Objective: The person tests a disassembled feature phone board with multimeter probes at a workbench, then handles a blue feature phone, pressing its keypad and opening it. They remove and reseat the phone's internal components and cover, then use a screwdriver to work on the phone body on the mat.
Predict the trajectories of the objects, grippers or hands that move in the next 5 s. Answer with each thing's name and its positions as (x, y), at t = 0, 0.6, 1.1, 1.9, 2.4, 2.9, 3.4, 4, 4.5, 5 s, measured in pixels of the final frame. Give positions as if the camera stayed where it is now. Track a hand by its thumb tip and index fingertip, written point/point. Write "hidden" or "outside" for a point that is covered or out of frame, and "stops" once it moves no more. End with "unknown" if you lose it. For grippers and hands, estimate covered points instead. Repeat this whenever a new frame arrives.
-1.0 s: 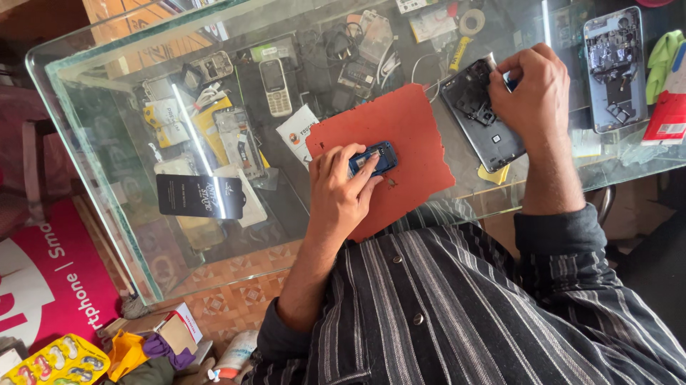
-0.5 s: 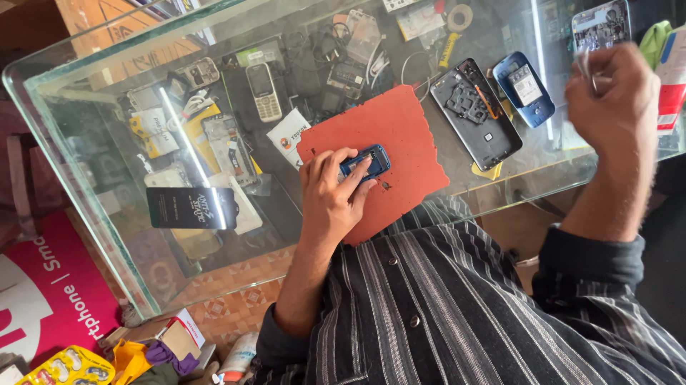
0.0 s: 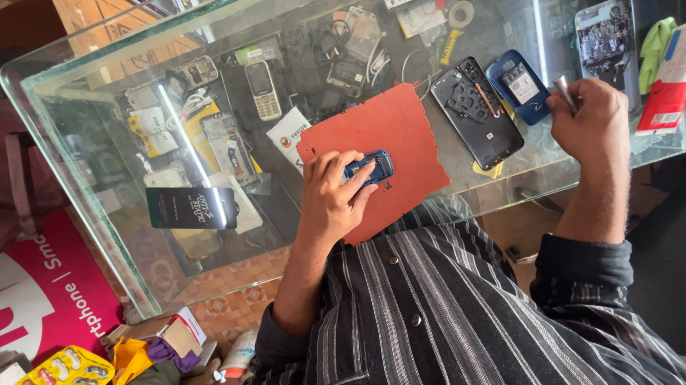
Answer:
blue feature phone body: (369, 169) (362, 174) (355, 175) stops
blue phone back cover: (520, 88) (387, 113) (353, 128) (362, 92) (365, 95) (390, 63) (393, 53) stops
black phone battery with white label: (520, 83) (385, 114) (352, 133) (355, 125) (353, 106) (383, 65) (383, 53) stops
silver precision screwdriver: (566, 94) (427, 100) (388, 135) (408, 103) (406, 83) (441, 44) (436, 55) (433, 124) (430, 168) (428, 175)
left hand: (374, 188)/(371, 165) (367, 173)/(355, 146) (344, 157)/(333, 137) (342, 136)/(343, 115) (342, 100)/(335, 95) (353, 108)/(351, 104) (359, 127)/(358, 130) (352, 152)/(333, 144) (385, 172)/(363, 164) (396, 177)/(371, 168)
right hand: (556, 102)/(566, 102) (427, 107)/(435, 102) (403, 127)/(387, 120) (408, 93)/(406, 89) (400, 85)/(408, 82) (431, 50)/(439, 52) (437, 66)/(438, 59) (426, 134)/(438, 120) (413, 173)/(463, 160) (409, 180)/(457, 176)

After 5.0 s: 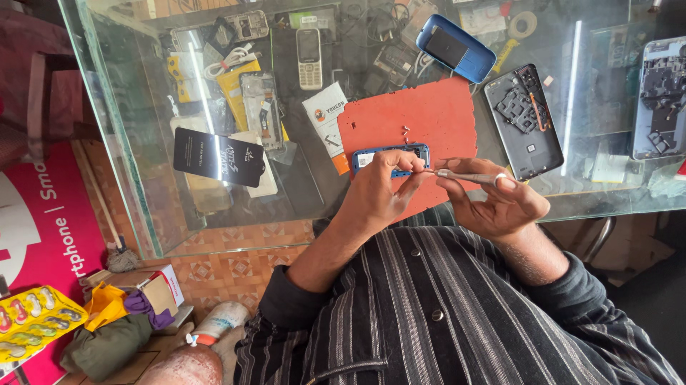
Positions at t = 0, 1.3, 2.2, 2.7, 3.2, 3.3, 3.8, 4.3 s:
blue feature phone body: (390, 159) (390, 159) (390, 159) (390, 159) (391, 162) (393, 162) (404, 162) (398, 164)
silver precision screwdriver: (466, 176) (456, 151) (448, 154) (451, 150) (449, 149) (451, 149) (464, 138) (475, 134)
left hand: (427, 175)/(405, 160) (431, 154)/(418, 136) (426, 151)/(419, 138) (415, 160)/(420, 132) (420, 155)/(417, 138) (425, 167)/(416, 141) (427, 181)/(419, 149) (395, 141)/(394, 139)
right hand: (442, 179)/(500, 182) (450, 153)/(481, 151) (448, 155)/(465, 151) (450, 153)/(472, 146) (449, 153)/(471, 141) (449, 153)/(472, 141) (457, 146)/(488, 133) (465, 144)/(502, 122)

